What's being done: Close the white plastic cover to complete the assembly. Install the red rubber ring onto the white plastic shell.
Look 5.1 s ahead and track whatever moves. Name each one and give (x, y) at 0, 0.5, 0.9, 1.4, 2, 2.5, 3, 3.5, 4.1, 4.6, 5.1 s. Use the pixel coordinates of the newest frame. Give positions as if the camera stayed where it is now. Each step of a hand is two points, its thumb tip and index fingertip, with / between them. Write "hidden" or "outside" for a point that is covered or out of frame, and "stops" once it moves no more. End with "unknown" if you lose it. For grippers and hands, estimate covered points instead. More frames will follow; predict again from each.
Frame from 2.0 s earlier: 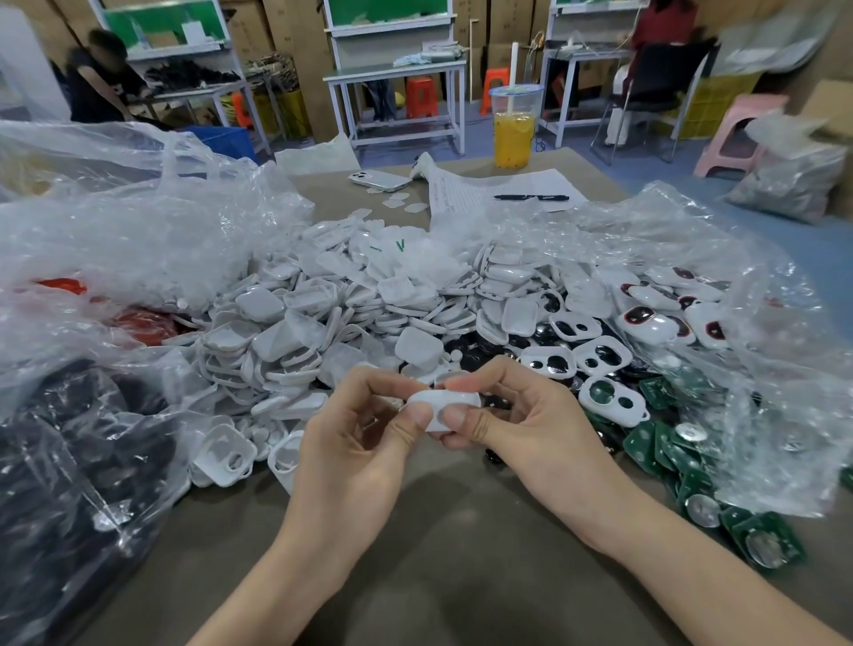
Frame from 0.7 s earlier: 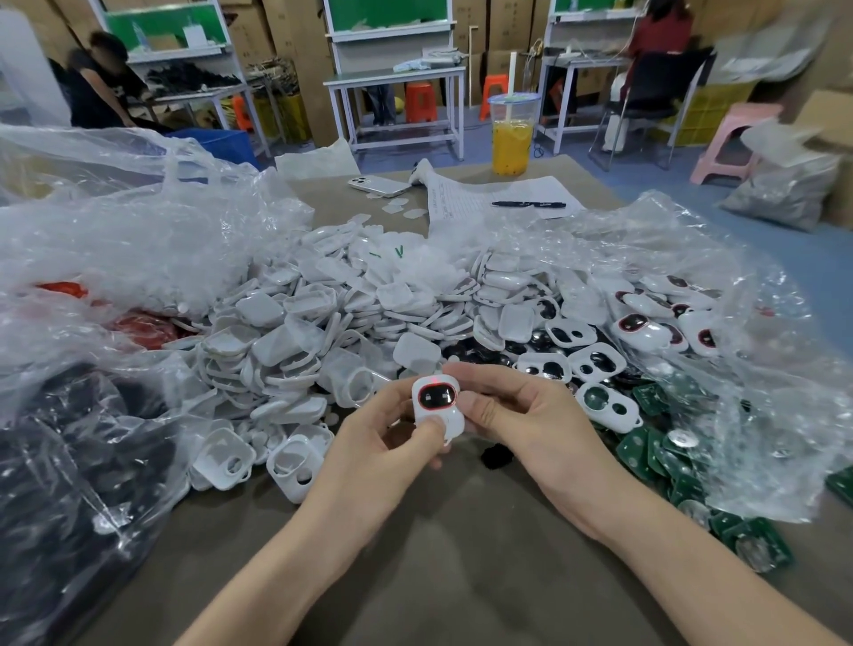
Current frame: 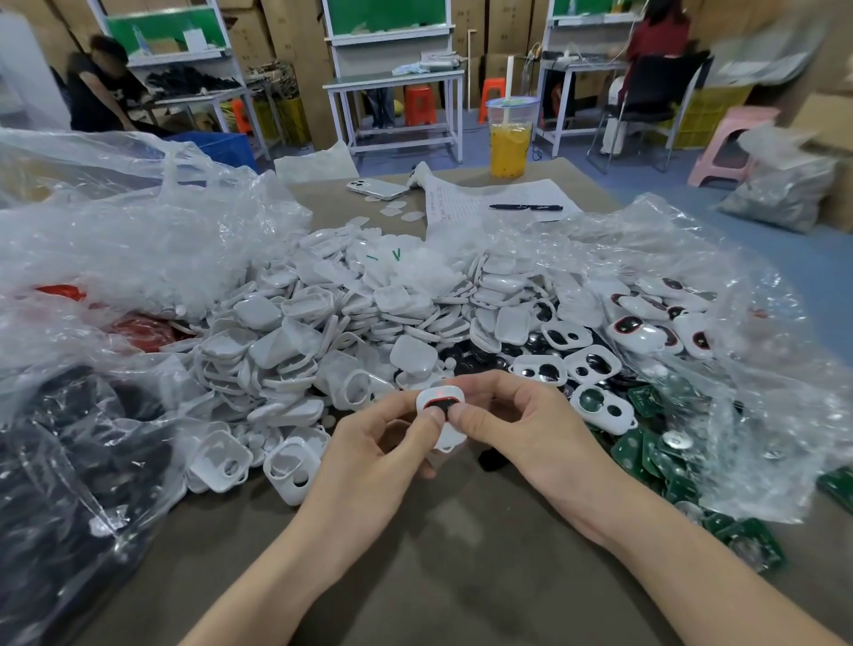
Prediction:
white casing with red-rimmed black lens: (441, 414) (437, 405) (655, 281) hidden hidden hidden hidden hidden hidden hidden hidden
white plastic shell with two holes: hidden hidden hidden (455, 387) (455, 387) (455, 387) (438, 363) (449, 366) (437, 326) (476, 322) (537, 311)
left hand: (437, 408)/(464, 395) (444, 419)/(454, 379) (651, 277)/(660, 297) (435, 352)/(462, 329) (391, 369)/(369, 330) (423, 401)/(406, 356) (420, 367)/(418, 359) (420, 359)/(414, 335) (422, 346)/(413, 354) (432, 375)/(417, 421) (467, 407)/(459, 402)
right hand: (449, 408)/(444, 388) (485, 366)/(459, 362) (549, 337)/(547, 329) (526, 354)/(508, 333) (596, 340)/(566, 311) (475, 400)/(479, 370) (454, 373)/(453, 356) (461, 375)/(459, 368) (448, 328)/(429, 320) (461, 304)/(440, 315) (527, 291)/(509, 298)

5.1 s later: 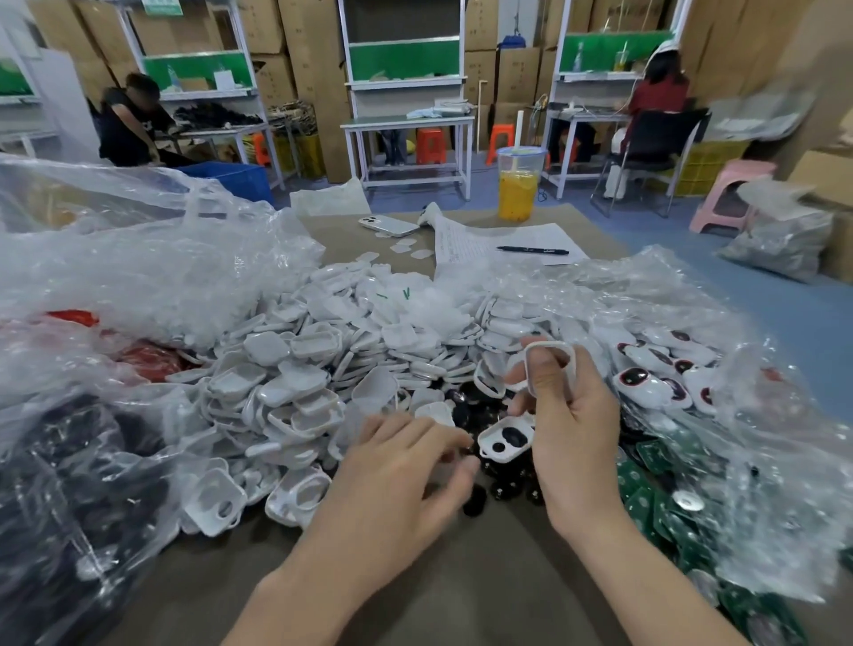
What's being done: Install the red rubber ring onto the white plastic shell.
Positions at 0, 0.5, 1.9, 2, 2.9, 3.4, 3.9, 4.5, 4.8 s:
white plastic shell with two holes: (549, 369) (524, 370) (463, 403) (462, 408) (463, 404) (465, 404) (464, 400) (474, 394) (449, 388)
small black oval lens: hidden hidden (429, 406) (432, 404) (428, 402) (415, 401) (413, 404) (373, 483) (373, 483)
left hand: (474, 458)/(465, 451) (471, 446)/(460, 449) (425, 413)/(442, 392) (421, 412)/(442, 391) (438, 413)/(435, 401) (412, 396)/(424, 380) (411, 394)/(420, 393) (333, 378)/(345, 362) (195, 323)/(194, 330)
right hand: (537, 343)/(519, 350) (516, 359)/(496, 339) (475, 396)/(441, 364) (465, 398)/(430, 376) (448, 400)/(432, 362) (468, 398)/(448, 362) (468, 394)/(450, 366) (473, 390)/(463, 360) (458, 392)/(423, 358)

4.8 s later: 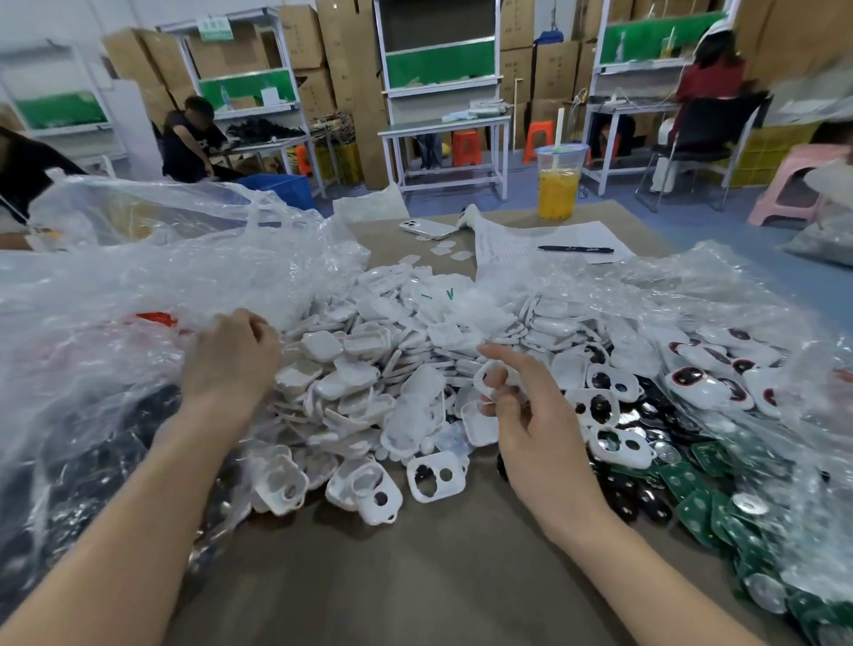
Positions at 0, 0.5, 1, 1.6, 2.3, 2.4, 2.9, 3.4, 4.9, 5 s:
white plastic shell with two holes: (498, 381) hidden hidden hidden hidden hidden (491, 388) (509, 410) (487, 410) (489, 416)
bunch of red rubber rings: hidden hidden hidden hidden (220, 283) (266, 298) (469, 462) (441, 461) stops
left hand: (261, 323)/(259, 328) (173, 340)/(178, 348) (173, 328)/(143, 323) (233, 328)/(228, 331) (212, 266)/(229, 256) (263, 288)/(282, 271) (454, 458)/(481, 453) (425, 416)/(438, 395) (456, 388)/(469, 374) (474, 398)/(486, 381)
right hand: (505, 388)/(472, 354) (456, 401)/(426, 364) (459, 396)/(428, 367) (459, 403)/(428, 371) (462, 397)/(430, 361) (466, 392)/(435, 358) (499, 396)/(470, 363) (495, 406)/(476, 393) (475, 379)/(463, 391) (476, 377)/(459, 392)

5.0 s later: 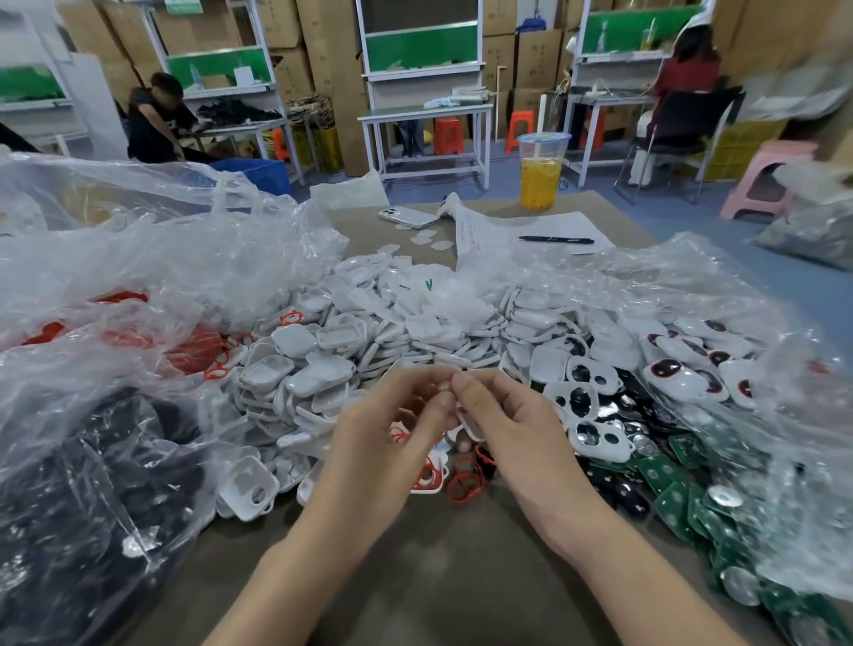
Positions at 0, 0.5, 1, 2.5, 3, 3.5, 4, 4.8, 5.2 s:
white plastic shell with two holes: (467, 413) (466, 412) (466, 408) (469, 417) (476, 412) (482, 406) (489, 402) (493, 380) (471, 392)
red rubber ring: (443, 388) (441, 379) (440, 393) (434, 385) (444, 393) (459, 392) (414, 363) (443, 385) (453, 385)
left hand: (451, 395)/(464, 376) (448, 393)/(446, 363) (425, 385)/(442, 378) (423, 377)/(440, 389) (436, 382)/(444, 390) (460, 412)/(465, 379) (419, 376)/(424, 371) (445, 394)/(452, 378) (454, 398)/(463, 373)
right hand: (453, 372)/(436, 388) (458, 375)/(438, 386) (451, 388)/(448, 395) (441, 389)/(426, 401) (448, 392)/(437, 401) (454, 392)/(441, 403) (471, 378)/(457, 370) (462, 384)/(467, 346) (467, 368)/(430, 382)

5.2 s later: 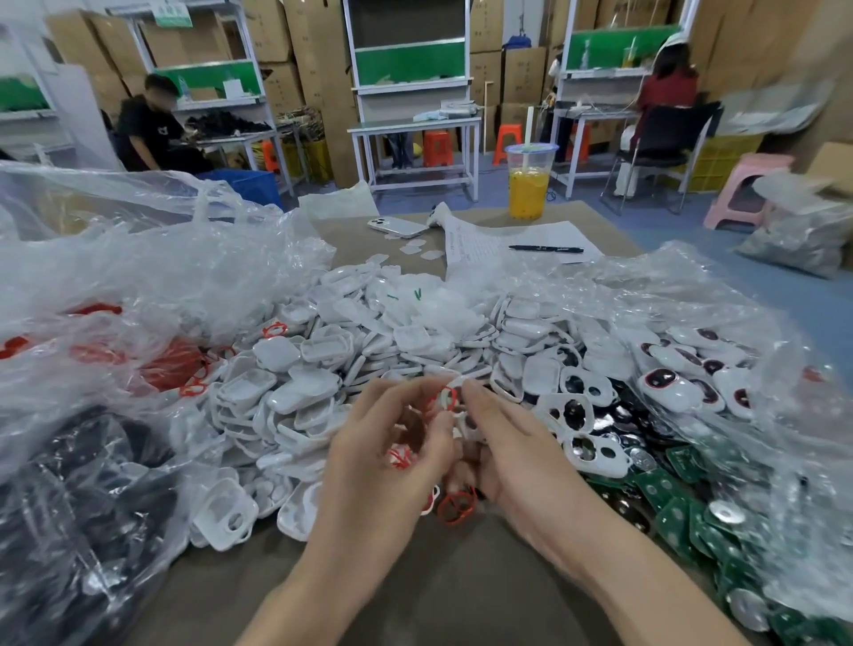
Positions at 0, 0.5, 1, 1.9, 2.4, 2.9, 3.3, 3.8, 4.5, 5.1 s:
white plastic shell with two holes: (462, 406) (461, 417) (457, 419) (455, 419) (448, 422) stops
left hand: (445, 414)/(454, 387) (449, 413)/(454, 383) (447, 422)/(446, 391) (442, 424)/(449, 394) (432, 416)/(449, 389) (434, 426)/(445, 393) (428, 420)/(444, 389) (437, 420)/(442, 388) stops
right hand: (458, 381)/(420, 396) (460, 379)/(421, 386) (460, 389)/(428, 402) (453, 400)/(417, 400) (452, 407)/(423, 406) (448, 408)/(416, 409) (447, 407)/(413, 412) (446, 400)/(410, 401) (449, 408)/(413, 420) (443, 405)/(409, 411)

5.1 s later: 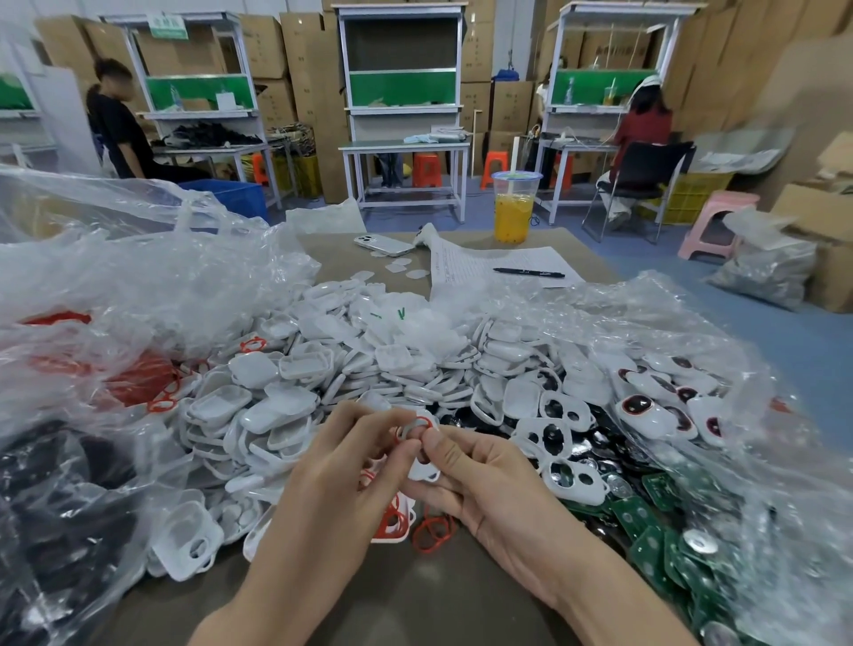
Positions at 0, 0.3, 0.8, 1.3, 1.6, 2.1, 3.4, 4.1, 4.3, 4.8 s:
left hand: (414, 446)/(423, 421) (417, 441)/(425, 413) (413, 433)/(428, 433) (414, 426)/(427, 440) (420, 425)/(429, 442) (420, 418)/(428, 435) (401, 426)/(417, 444) (401, 429)/(419, 440) stops

